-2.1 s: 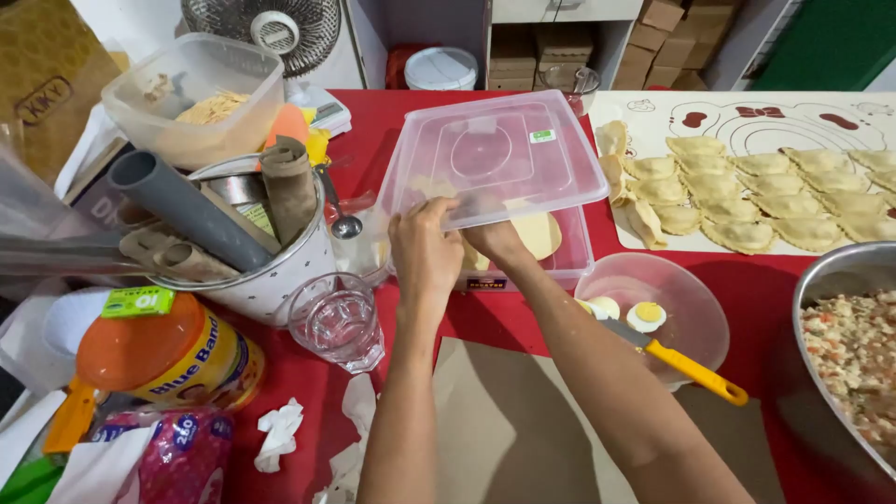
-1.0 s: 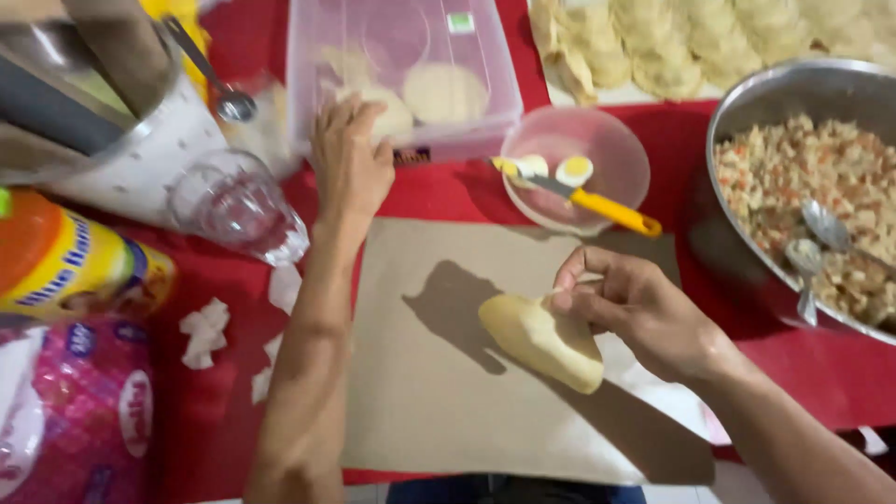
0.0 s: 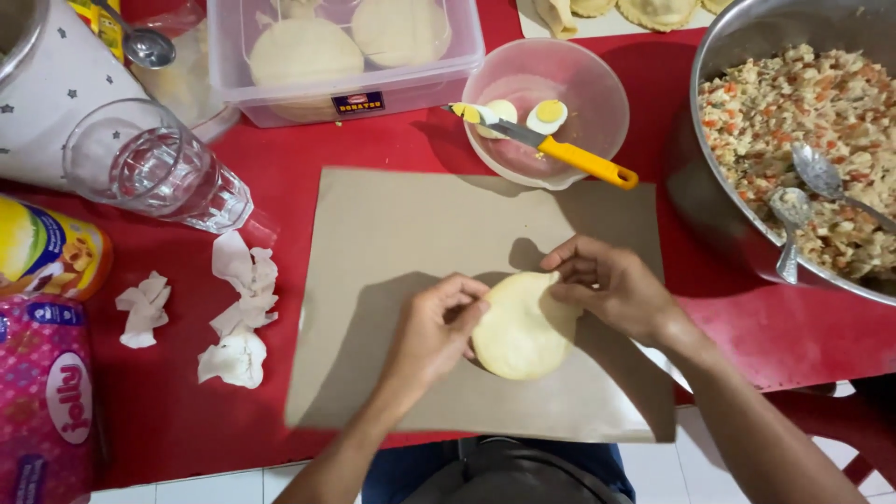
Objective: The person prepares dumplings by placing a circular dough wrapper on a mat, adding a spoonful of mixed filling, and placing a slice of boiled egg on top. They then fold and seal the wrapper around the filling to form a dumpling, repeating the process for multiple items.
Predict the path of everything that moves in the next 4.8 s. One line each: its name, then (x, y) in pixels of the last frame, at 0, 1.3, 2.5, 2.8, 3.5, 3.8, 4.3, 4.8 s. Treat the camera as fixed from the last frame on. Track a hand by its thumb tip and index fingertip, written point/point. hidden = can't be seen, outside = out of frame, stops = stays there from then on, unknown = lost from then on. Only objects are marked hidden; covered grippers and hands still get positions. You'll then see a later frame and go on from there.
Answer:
round dough wrapper: (525, 326) (511, 323) (499, 317) stops
small metal spoon: (790, 231) (790, 231) (818, 222) (815, 221) (820, 215) (823, 213) (791, 214) (479, 299)
large metal spoon: (847, 197) (847, 197) (816, 62) (812, 41) (775, 121) (871, 149) outside (611, 280)
spoonful of mixed filling: hidden hidden hidden hidden hidden (748, 155) (844, 129) (536, 287)
left hand: (487, 305)/(491, 296) (479, 328)/(463, 312) (808, 279)/(811, 248) (820, 279)/(801, 257) (774, 253)/(806, 228) (771, 251)/(798, 234) (688, 248)/(730, 239) (404, 356)/(428, 333)
right hand: (555, 293)/(545, 265) (537, 279)/(524, 250) outside (783, 71)/(817, 46) (795, 114)/(784, 132) (863, 163)/(855, 141) outside (648, 265)/(632, 261)

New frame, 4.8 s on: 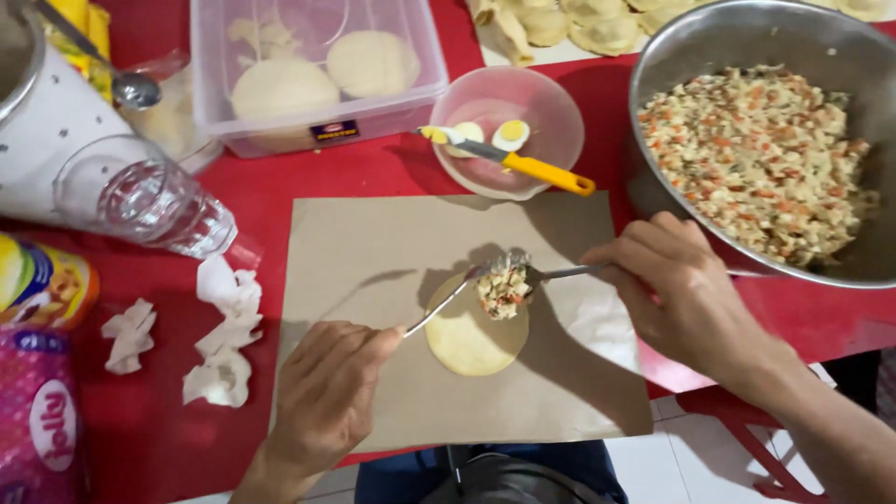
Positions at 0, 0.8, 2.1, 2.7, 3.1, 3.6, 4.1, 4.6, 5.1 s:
small metal spoon: (445, 301) (446, 333) (442, 350) (413, 321) (421, 321) (418, 345) (428, 349) (429, 352) (451, 363)
large metal spoon: (557, 273) (520, 299) (531, 299) (543, 315) (521, 319) (534, 321) (534, 332) (524, 333) (529, 339)
spoonful of mixed filling: (503, 290) (473, 317) (475, 331) (475, 331) (470, 331) stops
left hand: (377, 357)/(399, 335) (401, 377)/(404, 372) (398, 404)/(402, 392) (351, 382)/(372, 361) (358, 371)/(381, 352) (367, 393)/(384, 376) (377, 402)/(394, 385) (371, 412)/(396, 393) (410, 446)/(421, 421)
right hand: (601, 263)/(587, 261) (571, 287)/(546, 288) (593, 306)/(579, 303) (612, 320)/(597, 324) (594, 333)/(565, 334) (598, 336)/(586, 344) (586, 353)/(578, 355) (591, 367)/(570, 354) (581, 364)/(571, 364)

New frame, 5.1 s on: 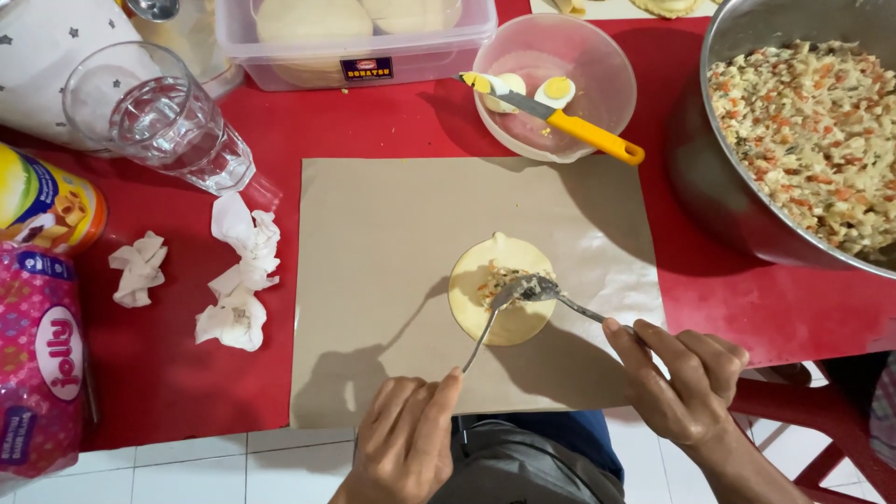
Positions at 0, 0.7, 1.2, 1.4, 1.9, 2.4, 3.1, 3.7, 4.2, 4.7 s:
small metal spoon: (490, 319) (462, 305) (450, 303) (449, 304) (453, 310) (466, 323) hidden hidden hidden (426, 297)
large metal spoon: (568, 302) (580, 291) (582, 292) (579, 292) (597, 278) (549, 288) (840, 97) (753, 83) (784, 160) (803, 169)
left hand: (444, 399)/(456, 376) (405, 378)/(422, 355) (388, 375)/(403, 351) (389, 375)/(403, 353) (389, 381)/(404, 363) (398, 403)/(413, 378) unknown
right hand: (621, 333)/(609, 332) (662, 312)/(646, 317) (657, 304)/(640, 317) (657, 305)/(636, 316) (658, 296)/(646, 285) (618, 314)/(595, 304) outside/(893, 96) (813, 93)/(794, 98) (863, 173)/(833, 168) outside/(885, 178)

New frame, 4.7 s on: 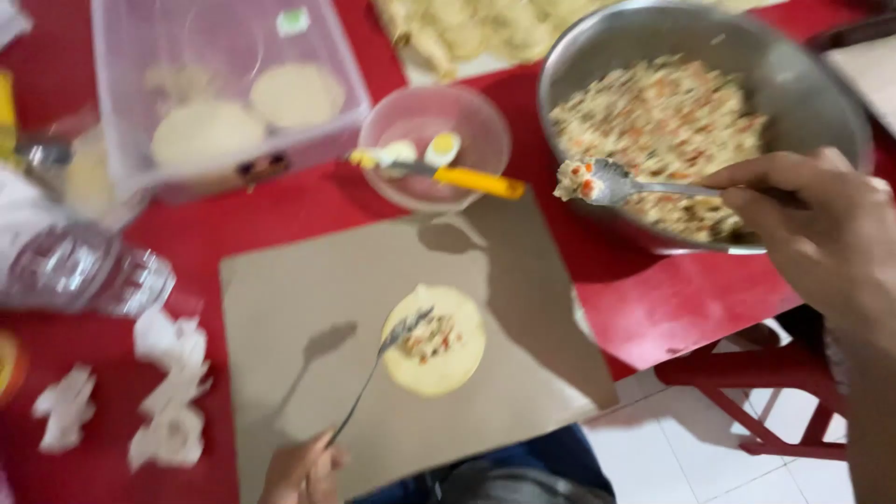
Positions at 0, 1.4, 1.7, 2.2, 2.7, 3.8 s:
small metal spoon: (378, 364) (378, 365) (372, 354) (377, 363) (367, 353) (389, 385)
large metal spoon: (647, 188) (508, 326) (489, 325) (497, 323) stops
left hand: (330, 456)/(332, 451) (327, 441)/(338, 420) (324, 426)/(331, 410) (322, 431)/(342, 412) (312, 435)/(329, 414) (338, 455)/(356, 436)
right hand: (728, 201)/(708, 184) (595, 339)/(568, 341) (565, 337)/(542, 344) (582, 337)/(553, 345) (567, 347)/(541, 350) (578, 329)/(545, 338)

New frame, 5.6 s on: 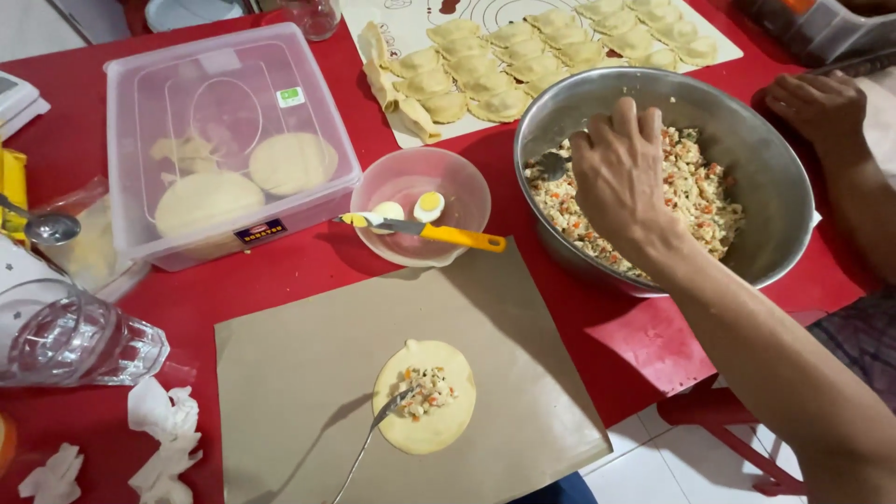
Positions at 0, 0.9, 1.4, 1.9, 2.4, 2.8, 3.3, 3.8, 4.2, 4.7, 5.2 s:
small metal spoon: hidden hidden (375, 427) (396, 421) (377, 430) (363, 427) (374, 425) (378, 430) (376, 430) (370, 438) (387, 435)
large metal spoon: (559, 164) (650, 225) (485, 353) (475, 359) (482, 343) (484, 343) (450, 356) (444, 369) (457, 363) (436, 341) (445, 362)
spoonful of mixed filling: (424, 392) (424, 392) (424, 392) (407, 382) stops
right hand: (603, 155)/(586, 154) (696, 233)/(701, 222) (529, 346)/(533, 346) (513, 348)/(514, 353) (524, 335)/(521, 334) (528, 333)/(527, 336) (488, 348)/(489, 352) (485, 354)/(486, 360) (495, 348)/(498, 356) (471, 323)/(475, 332) (480, 364)/(479, 370)

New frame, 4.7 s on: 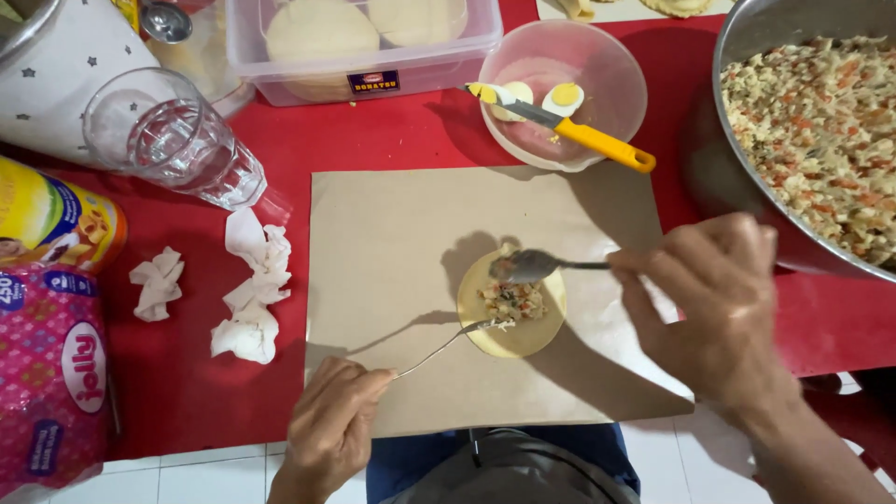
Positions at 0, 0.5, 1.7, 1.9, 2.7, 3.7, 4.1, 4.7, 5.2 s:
small metal spoon: (454, 340) (471, 342) (797, 187) (778, 190) stops
large metal spoon: (563, 265) (569, 290) outside (866, 171) stops
yellow-handled knife: (564, 126) (564, 126) (564, 126) (564, 126) (557, 124) (596, 302) stops
boiled egg slice: (489, 92) (489, 92) (489, 92) (489, 92) (486, 94) (529, 290) stops
left hand: (382, 389)/(387, 377) (406, 382)/(419, 375) (768, 188)/(794, 189) (819, 188)/(785, 131) (387, 222)/(398, 207) (505, 297)/(519, 280) (507, 297)/(524, 287) (498, 303)/(526, 287) (512, 305)/(529, 289)
right hand: (617, 256)/(621, 267) (614, 304)/(612, 309) outside outside (575, 147)/(575, 125) (630, 311)/(622, 302) (627, 317)/(616, 302) stops

